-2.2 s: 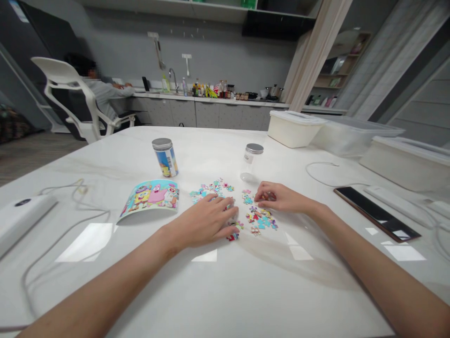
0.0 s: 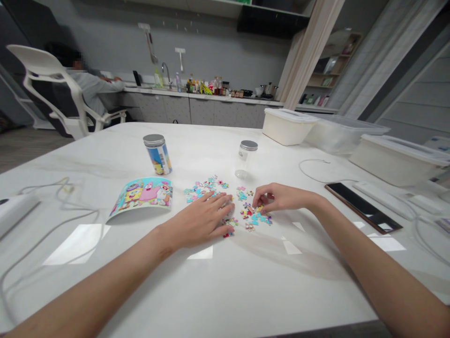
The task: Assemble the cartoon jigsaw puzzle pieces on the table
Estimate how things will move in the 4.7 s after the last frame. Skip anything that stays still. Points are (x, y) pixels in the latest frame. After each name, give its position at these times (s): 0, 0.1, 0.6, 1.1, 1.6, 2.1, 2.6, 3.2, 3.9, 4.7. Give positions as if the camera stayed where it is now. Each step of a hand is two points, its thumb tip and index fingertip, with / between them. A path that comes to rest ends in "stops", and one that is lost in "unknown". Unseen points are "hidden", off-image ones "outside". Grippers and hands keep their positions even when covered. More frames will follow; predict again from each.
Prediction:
left hand: (234, 229)/(233, 212) (234, 229)/(234, 212) (236, 233)/(236, 216) (239, 235)/(238, 220) (238, 232)/(236, 218) (236, 226)/(233, 216) (235, 226)/(232, 219) (234, 226)/(231, 215) (237, 228)/(240, 208) (236, 228)/(237, 214)
right hand: (259, 215)/(255, 211) (257, 214)/(254, 210) (252, 208)/(249, 209) (254, 201)/(250, 202) (261, 195)/(257, 197) (247, 209)/(242, 206) (240, 207)/(237, 206) (238, 203)/(235, 207) (239, 201)/(236, 205) (239, 202)/(237, 204)

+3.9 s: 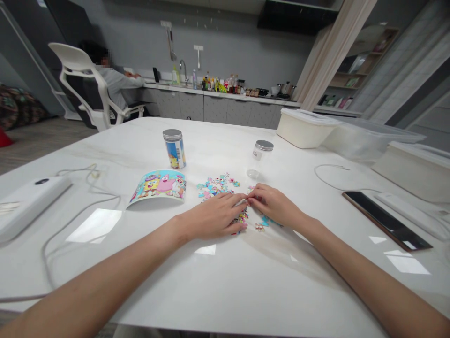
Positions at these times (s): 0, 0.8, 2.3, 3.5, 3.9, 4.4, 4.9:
left hand: (247, 226)/(251, 207) (247, 226)/(248, 212) (246, 226)/(246, 211) (243, 209)/(245, 206) (219, 190)/(225, 193) (221, 195)/(223, 201) (222, 199)/(223, 205)
right hand: (251, 199)/(247, 203) (250, 200)/(248, 202) (261, 204)/(251, 204) (253, 200)/(250, 199) (260, 193)/(254, 192) stops

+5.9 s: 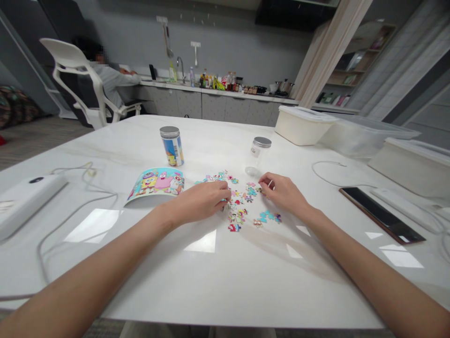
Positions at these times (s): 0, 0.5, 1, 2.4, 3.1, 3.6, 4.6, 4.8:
left hand: (224, 201)/(225, 208) (234, 221)/(237, 216) (238, 228)/(236, 221) (243, 229)/(243, 232) (242, 220)/(240, 225) (243, 222)/(239, 223) (236, 226)/(244, 227) (234, 224)/(249, 225)
right hand: (263, 185)/(260, 187) (263, 186)/(260, 188) (262, 186)/(259, 188) (262, 187)/(259, 188) (267, 183)/(264, 187) (263, 213)/(262, 211) (248, 197)/(242, 195) (248, 196)/(244, 195)

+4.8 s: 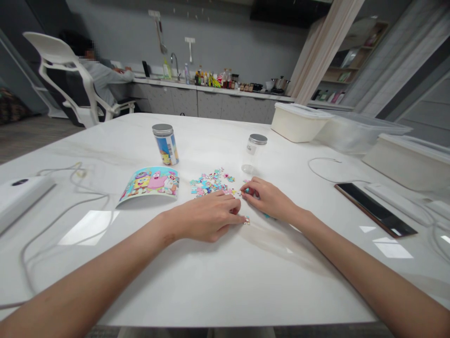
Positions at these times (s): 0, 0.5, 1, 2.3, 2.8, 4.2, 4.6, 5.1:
white patterned puzzle piece: (247, 221) (244, 215) (242, 212) stops
left hand: (231, 223)/(245, 224) (233, 219)/(239, 220) (232, 215)/(238, 218) (212, 188)/(213, 191) (209, 180)/(209, 182) (214, 186)/(211, 185) (210, 189)/(208, 189) (212, 190)/(214, 188)
right hand: (244, 195)/(240, 194) (246, 195)/(244, 194) (247, 193)/(247, 194) (248, 199)/(246, 203) stops

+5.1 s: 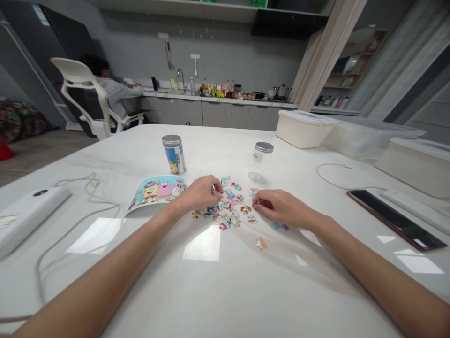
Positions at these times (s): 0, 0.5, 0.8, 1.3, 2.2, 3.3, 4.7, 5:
white patterned puzzle piece: (252, 219) (252, 219) (252, 219) (252, 219) (258, 224) stops
left hand: (219, 198)/(221, 196) (224, 191)/(224, 198) (229, 196)/(237, 199) (243, 205)/(243, 206) (244, 226)/(253, 230) stops
right hand: (257, 206)/(254, 209) (257, 206)/(254, 210) (253, 206)/(250, 209) (246, 212)/(247, 209) (256, 220)/(254, 220) (261, 221)/(258, 223) (258, 228)/(257, 229) (262, 230)/(257, 232)

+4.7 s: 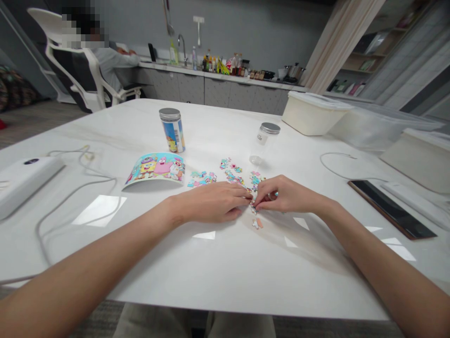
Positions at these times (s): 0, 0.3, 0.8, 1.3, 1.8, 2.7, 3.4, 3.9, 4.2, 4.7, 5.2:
right hand: (256, 209)/(254, 210) (259, 211)/(254, 214) (260, 201)/(250, 202) (260, 208)/(253, 213) (259, 210)/(260, 217) (259, 198)/(253, 204) (262, 188)/(260, 194) (262, 199)/(258, 206) (259, 197)/(258, 201) (265, 231)/(263, 231) (266, 220)/(272, 230)

